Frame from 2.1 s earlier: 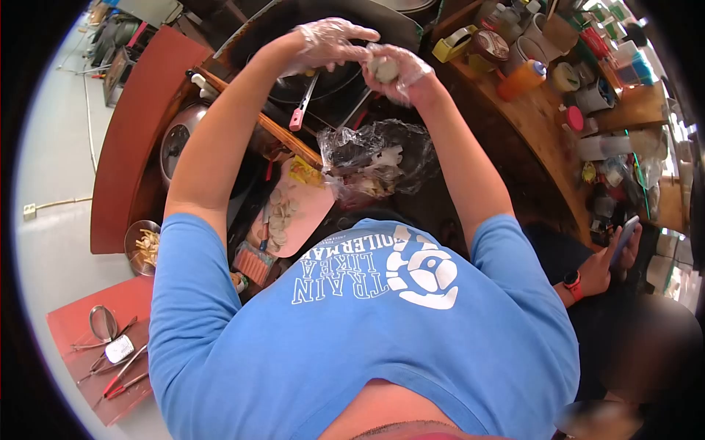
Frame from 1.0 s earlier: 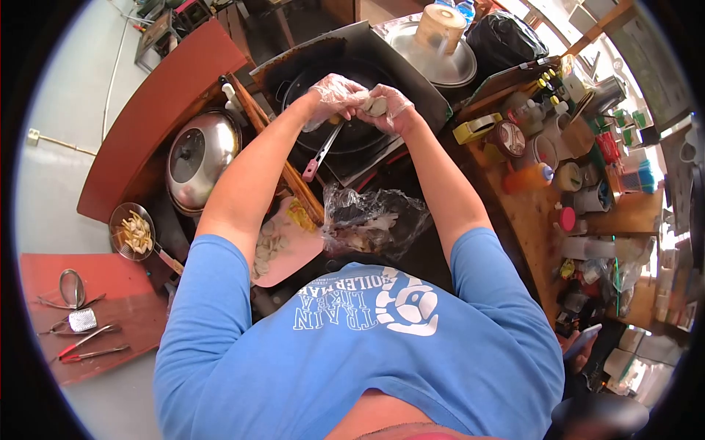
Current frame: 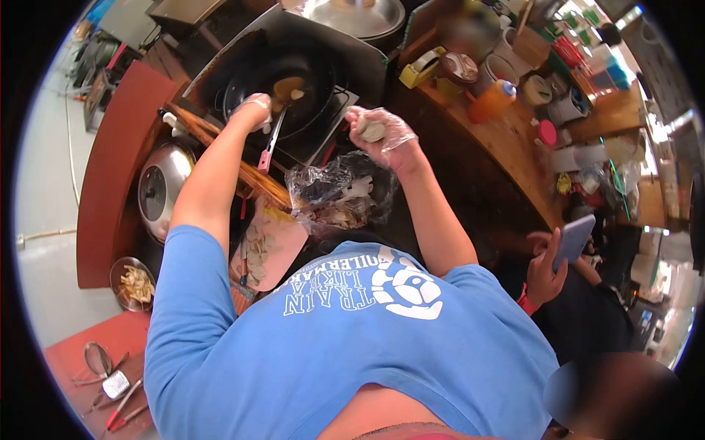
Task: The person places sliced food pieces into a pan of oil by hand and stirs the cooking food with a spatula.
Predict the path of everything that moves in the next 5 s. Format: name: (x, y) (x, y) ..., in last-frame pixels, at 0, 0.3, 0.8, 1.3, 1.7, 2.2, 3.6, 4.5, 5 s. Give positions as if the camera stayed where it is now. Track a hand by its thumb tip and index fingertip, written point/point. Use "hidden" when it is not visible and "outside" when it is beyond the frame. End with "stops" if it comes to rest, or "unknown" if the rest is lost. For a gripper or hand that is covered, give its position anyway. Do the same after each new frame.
handful of pale food slices: (371, 131) (352, 158) (333, 192) (335, 199) (346, 198) (349, 201) (366, 173) (332, 162) (329, 149)
left hand: (260, 116)/(260, 113) (287, 107)/(283, 92) (319, 199)/(329, 178) (323, 200)/(323, 176) (333, 198)/(344, 171) (336, 195)/(347, 179) (280, 120)/(284, 119) (331, 166)/(332, 149) (326, 144)/(327, 141)
right hand: (368, 113)/(355, 111) (345, 146)/(333, 138) (315, 190)/(311, 180) (328, 183)/(317, 182) (341, 180)/(331, 176) (344, 183)/(333, 175) (364, 153)/(352, 148) (327, 136)/(310, 147) (332, 123)/(310, 129)

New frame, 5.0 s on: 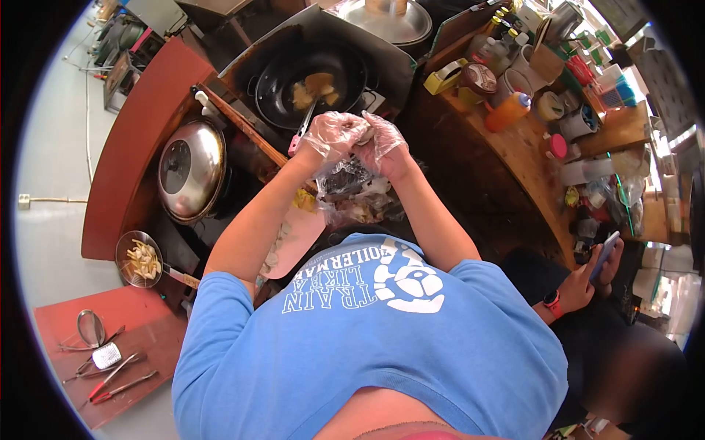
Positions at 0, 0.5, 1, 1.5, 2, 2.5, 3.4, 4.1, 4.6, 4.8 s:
handful of pale food slices: (365, 134) (370, 116) (386, 119) (418, 149) (386, 146) hidden hidden hidden hidden hidden
pile of pale food slices: (277, 245) (277, 245) (277, 245) (277, 245) (277, 245) (277, 245) (277, 245) (277, 245) (266, 241) (267, 232)
left hand: (363, 128)/(363, 127) (365, 104)/(366, 106) (336, 87)/(333, 90) (318, 71)/(315, 68) (393, 133)/(392, 122) (349, 126)/(348, 118) (274, 117)/(275, 117) (246, 240)/(236, 232) (283, 237)/(259, 230) (282, 229)/(264, 222)
right hand: (368, 111)/(348, 114) (373, 94)/(354, 94) (387, 96)/(371, 100) (418, 128)/(405, 128) (390, 115)/(370, 113) (362, 98)/(333, 106) (420, 154)/(401, 156) (354, 197)/(340, 205) (344, 230)/(336, 237) (348, 229)/(341, 236)

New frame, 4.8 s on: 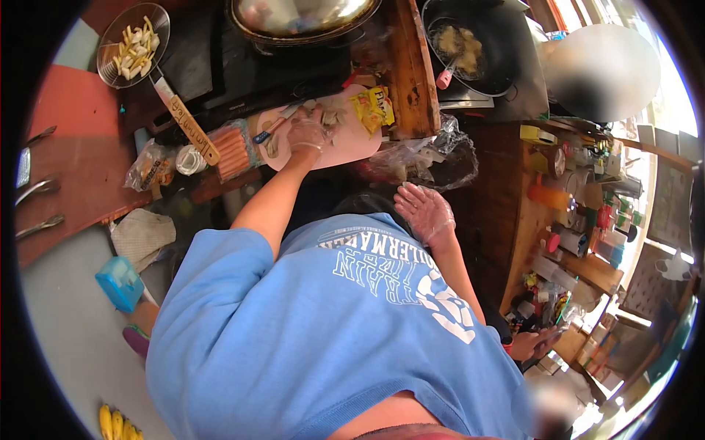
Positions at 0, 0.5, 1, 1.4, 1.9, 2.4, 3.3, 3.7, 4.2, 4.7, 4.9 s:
pile of pale food slices: (313, 118) (315, 119) (308, 117) (306, 118) (491, 69) (511, 53) (481, 39) (487, 32) (499, 37) (494, 28) (484, 21)
left hand: (334, 128)/(318, 106) (326, 117)/(320, 106) (317, 116)/(308, 103) (311, 114)/(308, 101) (510, 69)/(503, 51) (519, 46)/(515, 37) (490, 33)/(485, 29) (494, 23)/(487, 19) (504, 30)/(498, 26) (505, 25)/(504, 23) (491, 23)/(489, 19)
right hand: (428, 189)/(407, 186) (426, 181)/(405, 179) (401, 165)/(383, 167) (359, 130)/(345, 134) (507, 59)/(499, 47) (523, 53)/(519, 42) (489, 74)/(487, 72) (508, 55)/(508, 51) (514, 45)/(511, 38) (507, 69)/(508, 71) (503, 68)/(505, 68)

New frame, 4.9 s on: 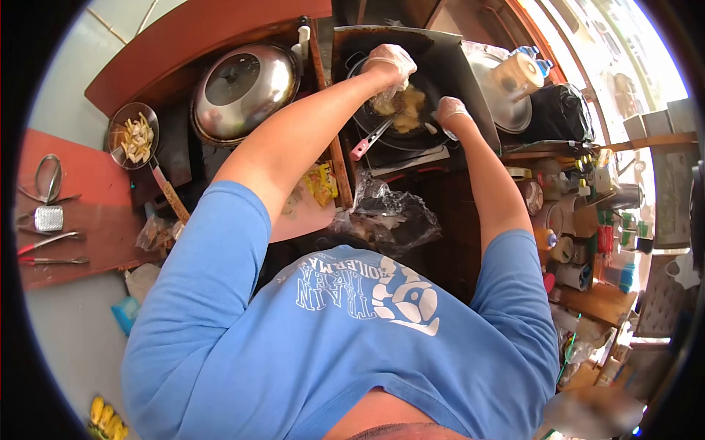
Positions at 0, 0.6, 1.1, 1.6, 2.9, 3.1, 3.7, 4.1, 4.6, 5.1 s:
pile of pale food slices: (401, 73) hidden hidden hidden hidden (381, 81) (402, 87) (416, 91) (432, 97) (430, 94)
left hand: (406, 72)/(404, 69) (381, 71)/(378, 55) (380, 76)/(373, 63) (377, 82)/(370, 68) (360, 85)/(352, 73) (393, 81)/(383, 69) (417, 87)/(407, 88) (461, 82)/(446, 80) (450, 95)/(442, 90) (445, 80)/(433, 79)
right hand: (438, 114)/(442, 113) (453, 121)/(452, 111) (432, 94)/(444, 95) (450, 96)/(445, 85) (387, 61)/(391, 56) (381, 64)/(381, 73) (435, 109)/(438, 109) (459, 84)/(443, 77) (435, 83)/(429, 73) (436, 82)/(429, 70)

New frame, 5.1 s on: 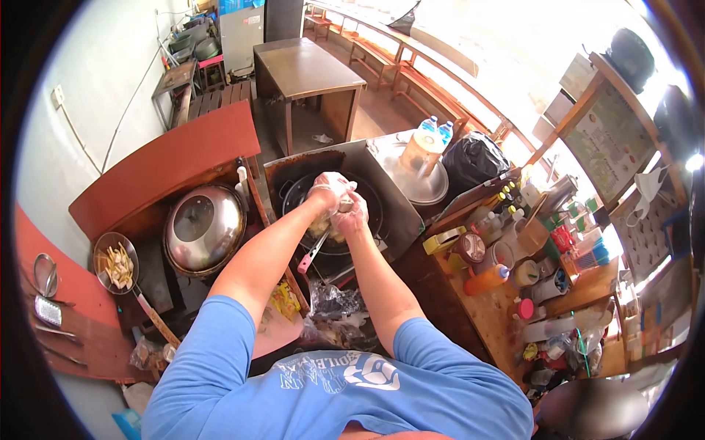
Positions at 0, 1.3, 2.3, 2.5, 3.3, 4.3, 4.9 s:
pile of pale food slices: (346, 201) (351, 207) (379, 223) (402, 249) (409, 318) (350, 219) (321, 192)
left hand: (352, 186)/(344, 189) (348, 199)/(343, 192) (320, 192)/(317, 190) (323, 193)/(316, 189) (362, 197)/(356, 186) (246, 269)/(244, 250) (225, 361)/(219, 349)
right hand: (349, 190)/(340, 182) (348, 188)/(347, 188) (376, 209)/(372, 211) (403, 235)/(396, 237) (413, 304)/(405, 303) (338, 212)/(340, 212) (315, 187)/(312, 187)

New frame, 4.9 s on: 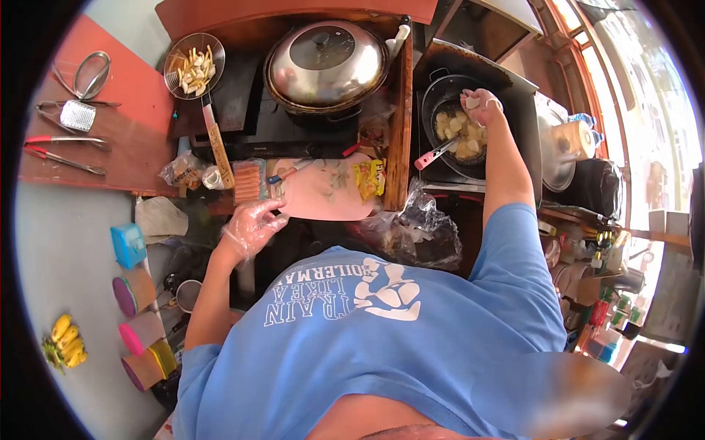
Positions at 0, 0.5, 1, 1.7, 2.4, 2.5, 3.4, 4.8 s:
pile of pale food slices: (471, 102) (465, 108) (479, 109) (508, 110) (508, 156) (509, 153) (511, 138) (498, 156)
left hand: (283, 225)/(282, 205) (285, 221)/(285, 203) (307, 217)/(308, 199) (404, 179)/(403, 167) (510, 150)/(512, 146) (510, 151)/(510, 147) (503, 125)/(498, 123) (282, 195)/(274, 192)
right hand: (469, 93)/(465, 91) (460, 99)/(459, 97) (462, 100)/(462, 103) (499, 96)/(495, 87) (516, 154)/(511, 141) (515, 151)/(511, 139) (517, 129)/(514, 128) (495, 152)/(496, 153)

